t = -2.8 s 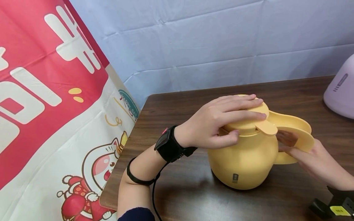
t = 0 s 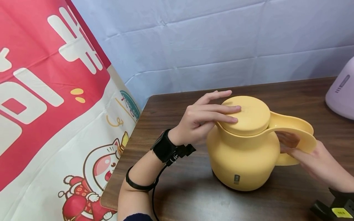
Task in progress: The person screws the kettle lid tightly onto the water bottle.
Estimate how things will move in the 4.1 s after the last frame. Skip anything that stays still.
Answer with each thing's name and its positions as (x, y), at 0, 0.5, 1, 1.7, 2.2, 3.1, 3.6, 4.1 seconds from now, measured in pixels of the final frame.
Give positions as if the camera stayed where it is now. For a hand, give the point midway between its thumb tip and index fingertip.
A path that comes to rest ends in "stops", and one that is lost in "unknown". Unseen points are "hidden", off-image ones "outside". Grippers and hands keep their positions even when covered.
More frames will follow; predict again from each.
left hand: (229, 116) (215, 110) (224, 108) (245, 117) (256, 119) (261, 114) (257, 115) (257, 121)

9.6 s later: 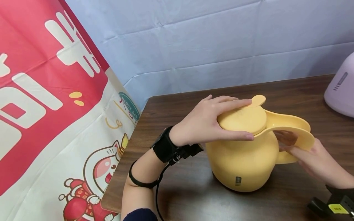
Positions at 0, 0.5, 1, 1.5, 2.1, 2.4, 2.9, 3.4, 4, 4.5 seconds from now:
yellow and white kettle lid: (242, 118) (241, 118) (242, 118) (241, 117) (240, 116) (240, 116) (241, 116) (241, 116) (240, 116) (238, 101)
yellow kettle: (242, 151) (242, 151) (242, 151) (242, 150) (241, 149) (241, 148) (243, 148) (243, 148) (242, 148) (240, 134)
left hand: (254, 120) (253, 117) (253, 117) (250, 116) (249, 114) (248, 113) (240, 122) (240, 151) (236, 169) (236, 155)
right hand: (283, 137) (283, 138) (283, 138) (282, 137) (281, 135) (281, 135) (293, 133) (282, 151) (248, 177) (248, 156)

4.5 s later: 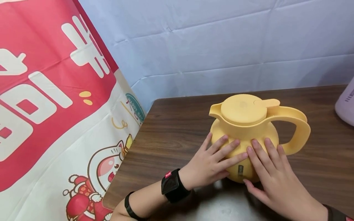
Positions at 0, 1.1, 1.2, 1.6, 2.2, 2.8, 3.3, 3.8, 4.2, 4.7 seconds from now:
yellow and white kettle lid: (244, 109) (238, 72) (237, 70) (237, 65) (235, 58) (234, 54) stops
yellow kettle: (244, 142) (239, 101) (238, 100) (237, 95) (237, 87) (236, 82) stops
left hand: (239, 163) (239, 118) (238, 116) (236, 109) (236, 99) (236, 93) (236, 90) (239, 92) (239, 98) (244, 101)
right hand: (251, 165) (246, 115) (246, 113) (245, 106) (244, 97) (243, 90) (242, 88) (243, 88) (245, 95) (265, 103)

